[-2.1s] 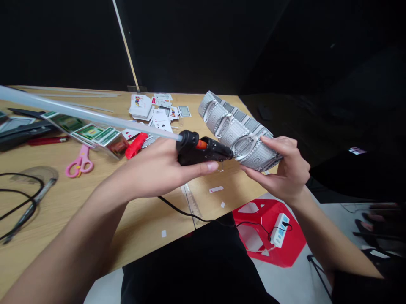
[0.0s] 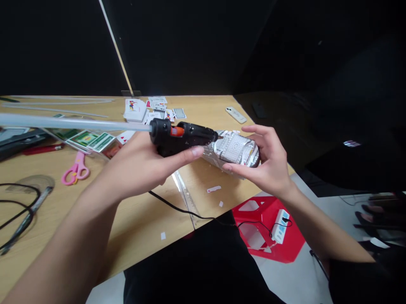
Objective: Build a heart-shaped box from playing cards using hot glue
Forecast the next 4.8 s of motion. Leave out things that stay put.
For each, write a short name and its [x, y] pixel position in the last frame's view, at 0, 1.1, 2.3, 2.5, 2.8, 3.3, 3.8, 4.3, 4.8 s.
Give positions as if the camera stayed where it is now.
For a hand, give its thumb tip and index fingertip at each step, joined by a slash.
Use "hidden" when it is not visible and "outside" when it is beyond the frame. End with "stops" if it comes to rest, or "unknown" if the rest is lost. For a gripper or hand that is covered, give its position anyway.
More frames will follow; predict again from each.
black hot glue gun: [181, 138] [211, 161] [209, 161] [210, 161] [210, 162] [210, 163] [209, 164] [202, 158] [203, 161]
heart-shaped playing card box: [231, 150] [231, 138] [240, 129] [240, 128] [242, 126] [243, 124] [243, 126] [240, 133] [239, 134]
left hand: [204, 154]/[190, 158] [224, 168]/[201, 171] [211, 164]/[189, 172] [211, 165]/[190, 173] [208, 165]/[191, 175] [212, 166]/[190, 175] [212, 166]/[189, 175] [211, 164]/[188, 173] [206, 168]/[190, 176]
right hand: [224, 168]/[243, 131] [218, 166]/[239, 134] [227, 154]/[241, 129] [228, 153]/[242, 128] [230, 151]/[243, 126] [234, 149]/[249, 123] [232, 150]/[250, 122] [224, 157]/[249, 125] [222, 159]/[247, 127]

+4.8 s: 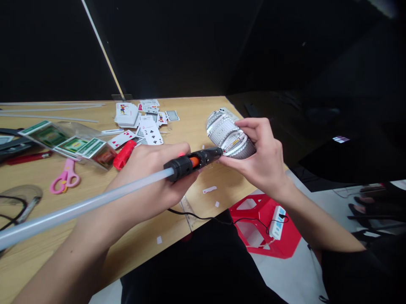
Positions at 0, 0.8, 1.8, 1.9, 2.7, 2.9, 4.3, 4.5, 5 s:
black hot glue gun: [193, 162] [194, 159] [192, 159] [191, 160] [135, 119] [145, 123] [199, 169] [202, 171] [203, 172]
heart-shaped playing card box: [229, 133] [219, 141] [226, 134] [226, 133] [205, 149] [199, 153] [203, 150] stops
left hand: [197, 169]/[180, 178] [200, 162]/[177, 173] [195, 164]/[179, 176] [194, 164]/[179, 177] [164, 133]/[150, 145] [168, 137]/[156, 145] [205, 178]/[198, 177] [208, 178]/[201, 179] [210, 181]/[201, 180]
right hand: [213, 159]/[236, 127] [208, 167]/[224, 135] [212, 159]/[230, 128] [213, 158]/[230, 127] [212, 177]/[208, 165] [214, 179]/[208, 173] [215, 182]/[216, 178] [216, 181]/[217, 179] [215, 181]/[218, 180]

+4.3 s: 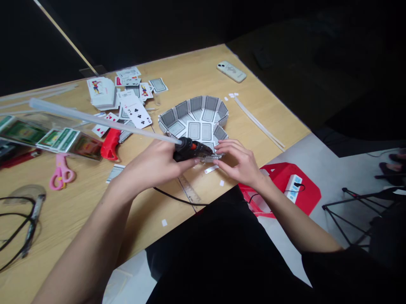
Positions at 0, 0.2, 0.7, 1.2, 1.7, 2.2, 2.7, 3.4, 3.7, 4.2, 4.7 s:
black hot glue gun: [192, 150] [196, 152] [198, 153] [200, 154] [200, 153] [199, 153] [196, 153] [191, 151] [188, 150] [184, 149] [161, 141]
left hand: [199, 160]/[193, 160] [203, 160]/[197, 161] [207, 162]/[198, 162] [207, 163]/[200, 162] [208, 162]/[201, 161] [206, 162]/[199, 161] [204, 162]/[196, 162] [198, 162]/[192, 161] [195, 161]/[187, 162] [192, 161]/[180, 163] [175, 149]/[155, 160]

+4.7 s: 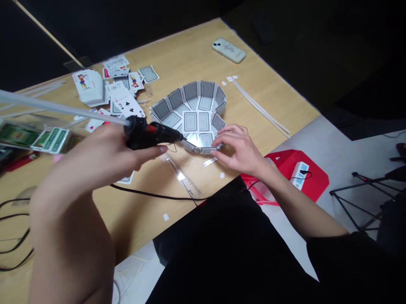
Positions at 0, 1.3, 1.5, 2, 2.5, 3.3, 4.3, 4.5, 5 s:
black hot glue gun: [151, 135] [132, 178] [136, 177] [141, 175] [142, 175] [136, 189] [153, 204] stops
left hand: [166, 142]/[147, 156] [147, 181]/[149, 189] [151, 184]/[152, 187] [160, 184]/[158, 184] [153, 183]/[157, 183] [143, 199]/[140, 223] [205, 151]/[205, 150] stops
right hand: [210, 153]/[214, 151] [213, 150]/[213, 151] [214, 148]/[213, 151] [213, 149]/[212, 152] [212, 148]/[212, 152] [211, 151]/[212, 151] [211, 150]/[213, 151] [211, 149]/[213, 151] [219, 147]/[221, 150]

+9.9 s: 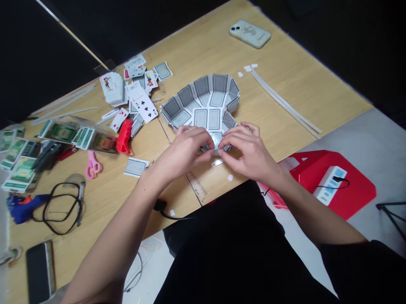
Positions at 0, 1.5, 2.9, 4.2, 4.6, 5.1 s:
right hand: [222, 150]/[221, 153] [226, 151]/[224, 153] [225, 151]/[225, 153] [225, 151]/[223, 153] [225, 150]/[223, 153] [231, 151]/[227, 147]

